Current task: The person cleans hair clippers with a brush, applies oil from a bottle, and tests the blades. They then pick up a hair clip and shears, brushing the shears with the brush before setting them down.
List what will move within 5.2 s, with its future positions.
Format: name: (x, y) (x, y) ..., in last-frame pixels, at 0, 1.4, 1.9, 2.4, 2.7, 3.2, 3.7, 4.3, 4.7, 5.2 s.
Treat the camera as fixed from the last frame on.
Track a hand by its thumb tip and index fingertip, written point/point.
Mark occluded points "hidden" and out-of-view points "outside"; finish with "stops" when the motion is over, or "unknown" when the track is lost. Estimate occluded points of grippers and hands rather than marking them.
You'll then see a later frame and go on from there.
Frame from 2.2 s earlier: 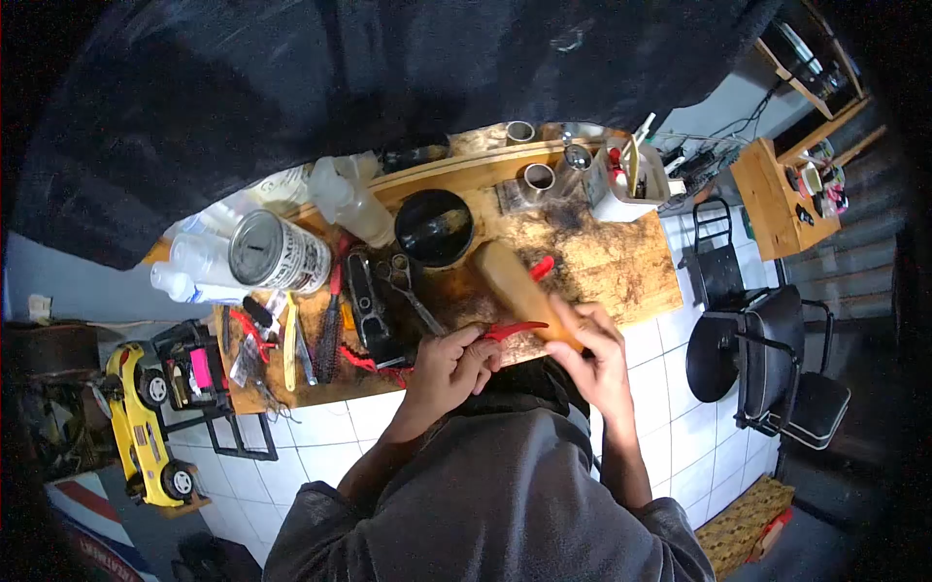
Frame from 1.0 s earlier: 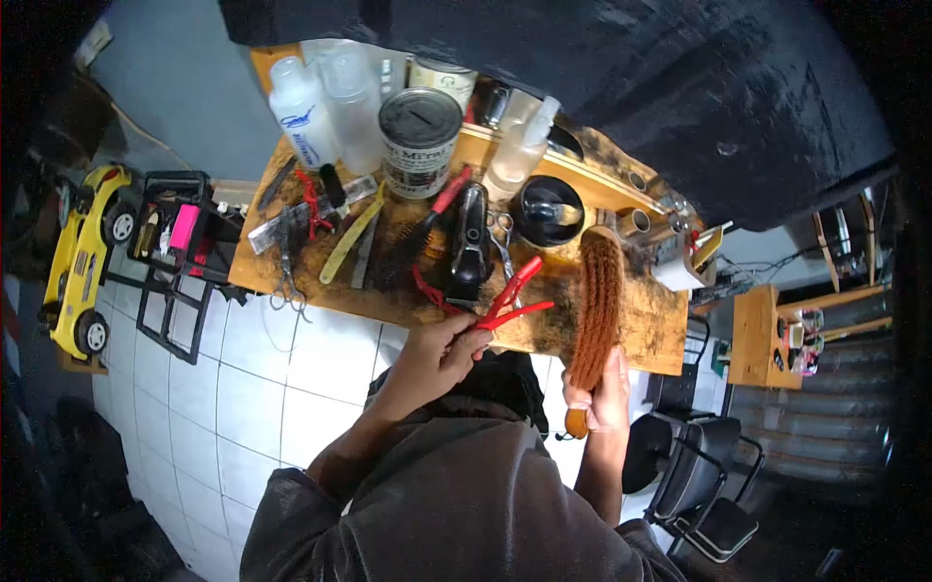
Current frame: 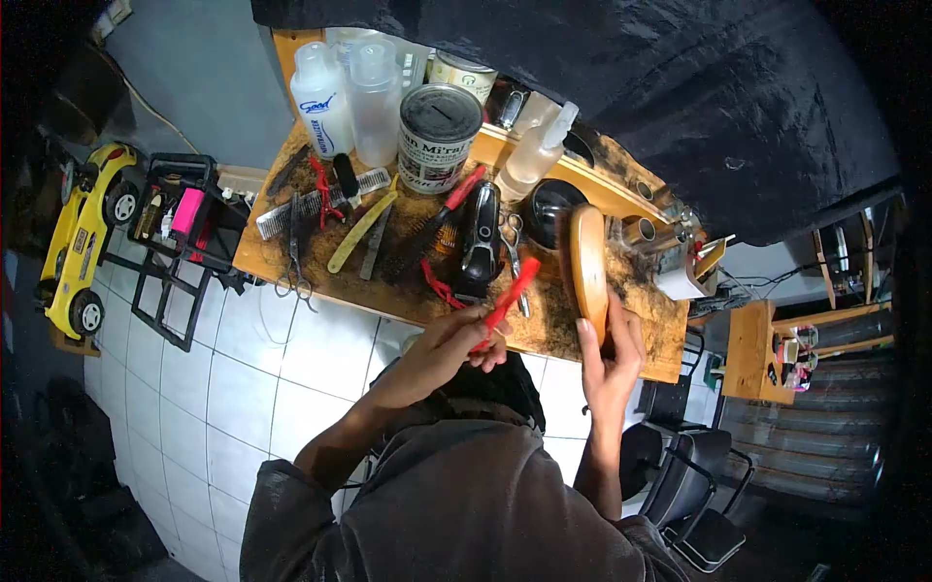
wooden bristle brush: (587, 279) (518, 309) (504, 326) (499, 321) (514, 322) (525, 319) (517, 340) (498, 319) (512, 322) (557, 312)
red hair clip: (504, 306) (482, 350) (475, 345) (474, 355) (473, 345) (480, 344) (454, 309) (418, 262) (438, 273) (539, 369)
left hand: (489, 319)/(503, 332) (489, 340)/(499, 345) (476, 335)/(481, 320) (478, 340)/(488, 325) (471, 329)/(484, 307) (478, 326)/(492, 308) (475, 316)/(490, 308) (453, 300)/(461, 279) (436, 282)/(441, 257) (540, 351)/(550, 327)
right hand: (578, 325)/(605, 291) (531, 356)/(552, 313) (521, 370)/(534, 335) (519, 365)/(532, 324) (531, 367)/(542, 325) (537, 372)/(553, 329) (529, 382)/(538, 337) (515, 369)/(523, 331) (515, 372)/(532, 333) (560, 368)/(593, 325)

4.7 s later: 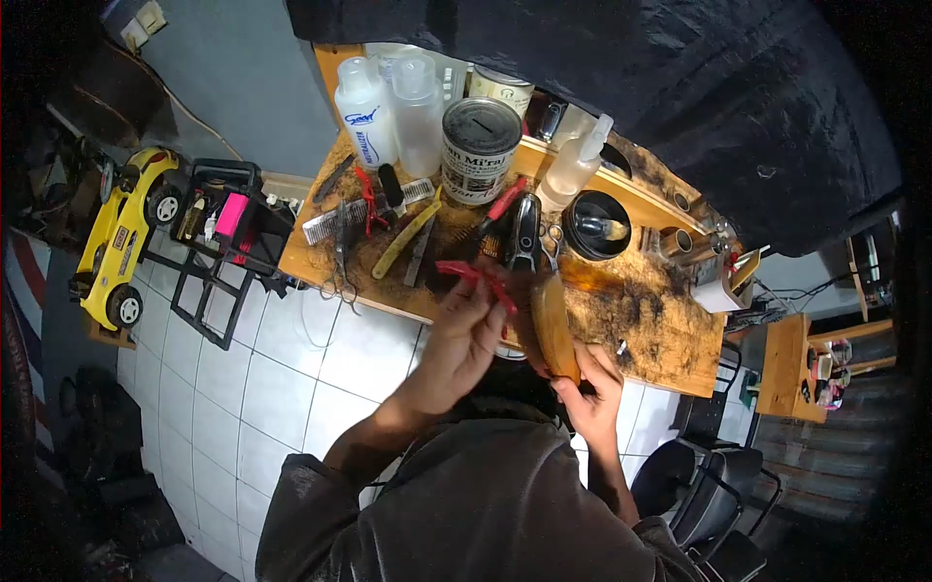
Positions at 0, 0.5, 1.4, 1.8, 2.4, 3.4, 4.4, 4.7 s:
wooden bristle brush: (550, 330) (594, 321) (730, 352) (742, 335) (745, 321) (735, 328) (584, 292) (613, 311)
red hair clip: (479, 281) (575, 377) (688, 353) (725, 303) (752, 280) (738, 289) stops
silver thinning shears: (553, 253) (553, 253) (553, 253) (553, 253) (553, 253) (553, 253) (553, 253) (559, 273)
left hand: (478, 289)/(483, 265) (576, 359)/(587, 337) (672, 352)/(673, 338) (715, 299)/(722, 275) (744, 281)/(753, 269) (707, 319)/(711, 310) (550, 325)/(545, 315) (534, 322)/(533, 313)
right hand: (551, 380)/(569, 342) (594, 377)/(628, 334) (707, 349)/(709, 351) (728, 326)/(721, 328) (728, 319)/(732, 313) (704, 335)/(708, 332) (565, 326)/(582, 312) (570, 328)/(582, 319)

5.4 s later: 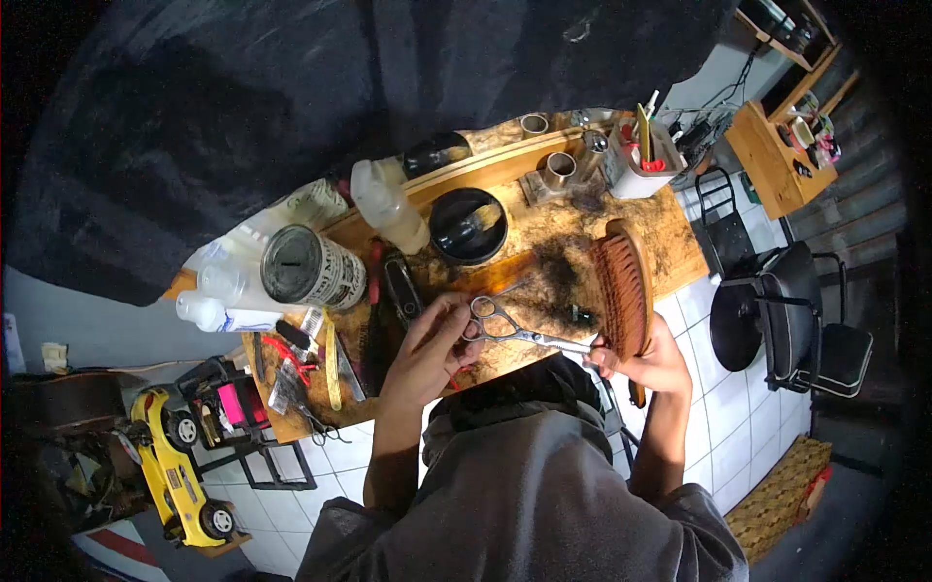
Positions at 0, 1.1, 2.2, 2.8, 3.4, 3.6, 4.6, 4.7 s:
wooden bristle brush: (626, 298) (553, 297) (541, 278) (517, 296) (579, 244) (599, 241) (633, 269) (647, 262)
silver thinning shears: (524, 333) (517, 310) (500, 314) (494, 304) (505, 288) (500, 276) (538, 312) (550, 292)
left hand: (455, 305)/(472, 306) (498, 323)/(499, 313) (481, 324)/(487, 313) (456, 298)/(466, 318) (433, 290)/(450, 315) (425, 287)/(446, 308) (479, 297)/(494, 284) (467, 284)/(477, 254)
right hand: (596, 358)/(602, 335) (577, 348)/(580, 303) (572, 340)/(575, 284) (545, 338)/(553, 286) (575, 292)/(594, 250) (596, 287)/(616, 246) (594, 306)/(601, 295) (605, 295)/(613, 290)

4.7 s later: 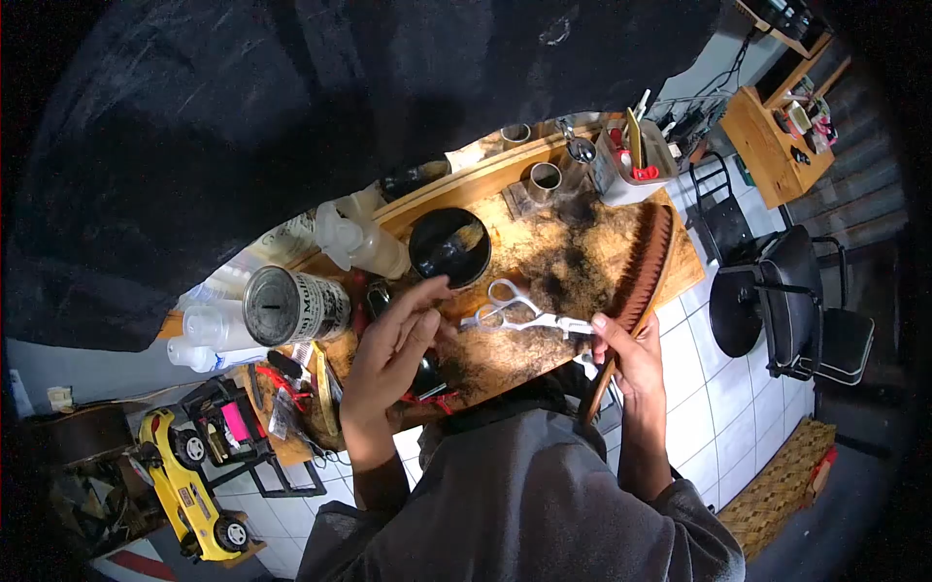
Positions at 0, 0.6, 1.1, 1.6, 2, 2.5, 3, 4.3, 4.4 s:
wooden bristle brush: (639, 284) (585, 320) (548, 280) (544, 280) (519, 308) (524, 312) (486, 373) (598, 258) (577, 276)
silver thinning shears: (536, 319) (486, 313) (485, 347) (479, 350) (473, 364) (479, 370) (479, 342) stops
left hand: (446, 324)/(456, 288) (474, 310)/(479, 276) (476, 337)/(492, 321) (471, 335)/(492, 337) (468, 339)/(481, 345) (473, 340)/(485, 352) (464, 329)/(481, 324) (482, 344)/(490, 332) (488, 350)/(466, 313)
right hand: (594, 321)/(602, 313) (608, 370)/(581, 313) (557, 329)/(569, 286) (550, 327)/(573, 284) (538, 351)/(553, 309) (542, 356)/(557, 315) (518, 400)/(520, 361) (597, 300)/(609, 278) (586, 325)/(598, 296)

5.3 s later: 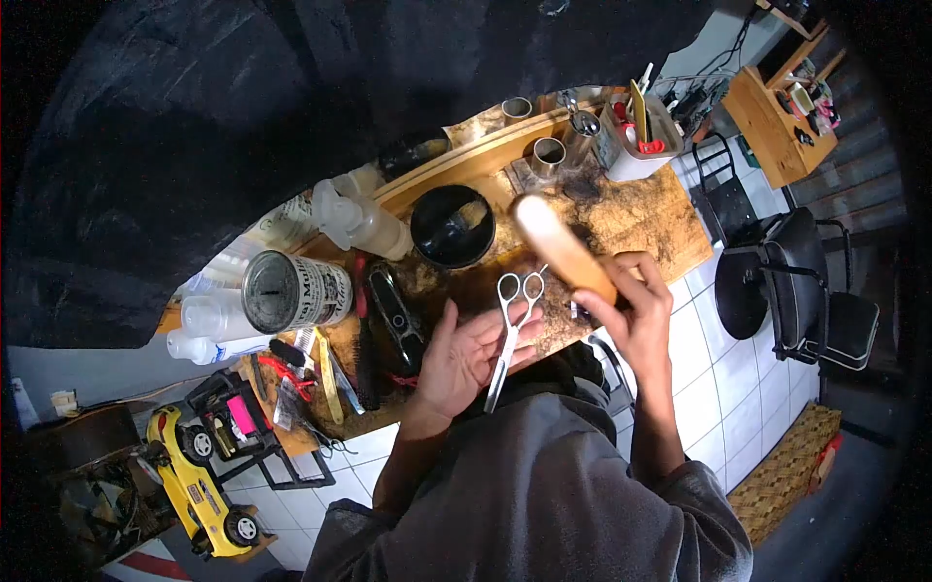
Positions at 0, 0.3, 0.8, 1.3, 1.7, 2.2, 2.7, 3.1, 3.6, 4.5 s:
wooden bristle brush: (564, 250) (527, 319) (540, 291) (542, 281) (533, 297) (540, 303) (533, 370) (521, 370) (542, 352) (637, 236)
silver thinning shears: (511, 335) (490, 328) (501, 318) (503, 324) (490, 314) (496, 317) (476, 298) (483, 301) (512, 307) (541, 329)
left hand: (436, 295)/(525, 302) (425, 280)/(498, 278) (437, 278)/(508, 278) (423, 278)/(503, 280) (409, 275)/(486, 271) (441, 280)/(490, 275) (411, 265)/(483, 263) (414, 270)/(485, 265) (513, 327)/(514, 286) (518, 345)/(535, 319)
right hand: (577, 298)/(601, 262) (555, 357)/(564, 314) (559, 340)/(565, 300) (565, 324)/(572, 286) (560, 351)/(563, 307) (572, 355)/(572, 308) (572, 395)/(563, 351) (561, 399)/(556, 357) (574, 386)/(574, 336) (616, 275)/(616, 268)

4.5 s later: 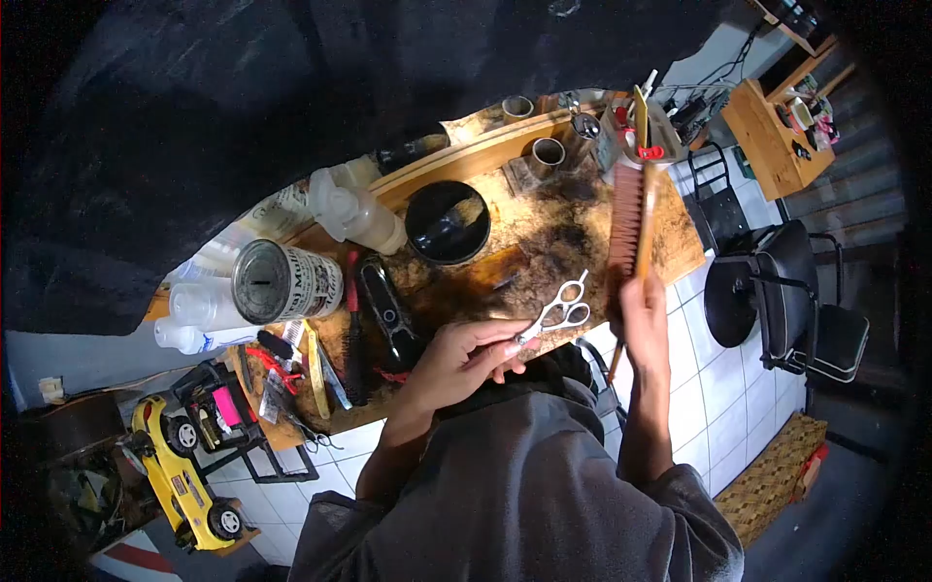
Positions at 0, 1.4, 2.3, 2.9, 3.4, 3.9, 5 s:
wooden bristle brush: (633, 240) (617, 245) (596, 241) (611, 234) (547, 325) (519, 284) (543, 271)
silver thinning shears: (534, 329) (534, 330) (508, 310) (510, 311) (518, 351) hidden (533, 348)
left hand: (511, 344)/(528, 319) (529, 347)/(554, 331) (494, 328)/(512, 303) (504, 325)/(524, 301) (451, 278)/(509, 274) (476, 293)/(505, 280) (503, 305)/(534, 295)
right hand: (611, 277)/(611, 270) (584, 292)/(604, 251) (601, 281)/(622, 263) (610, 273)/(628, 254) (569, 367)/(581, 328) (517, 323)/(543, 291) (532, 320)/(541, 294)

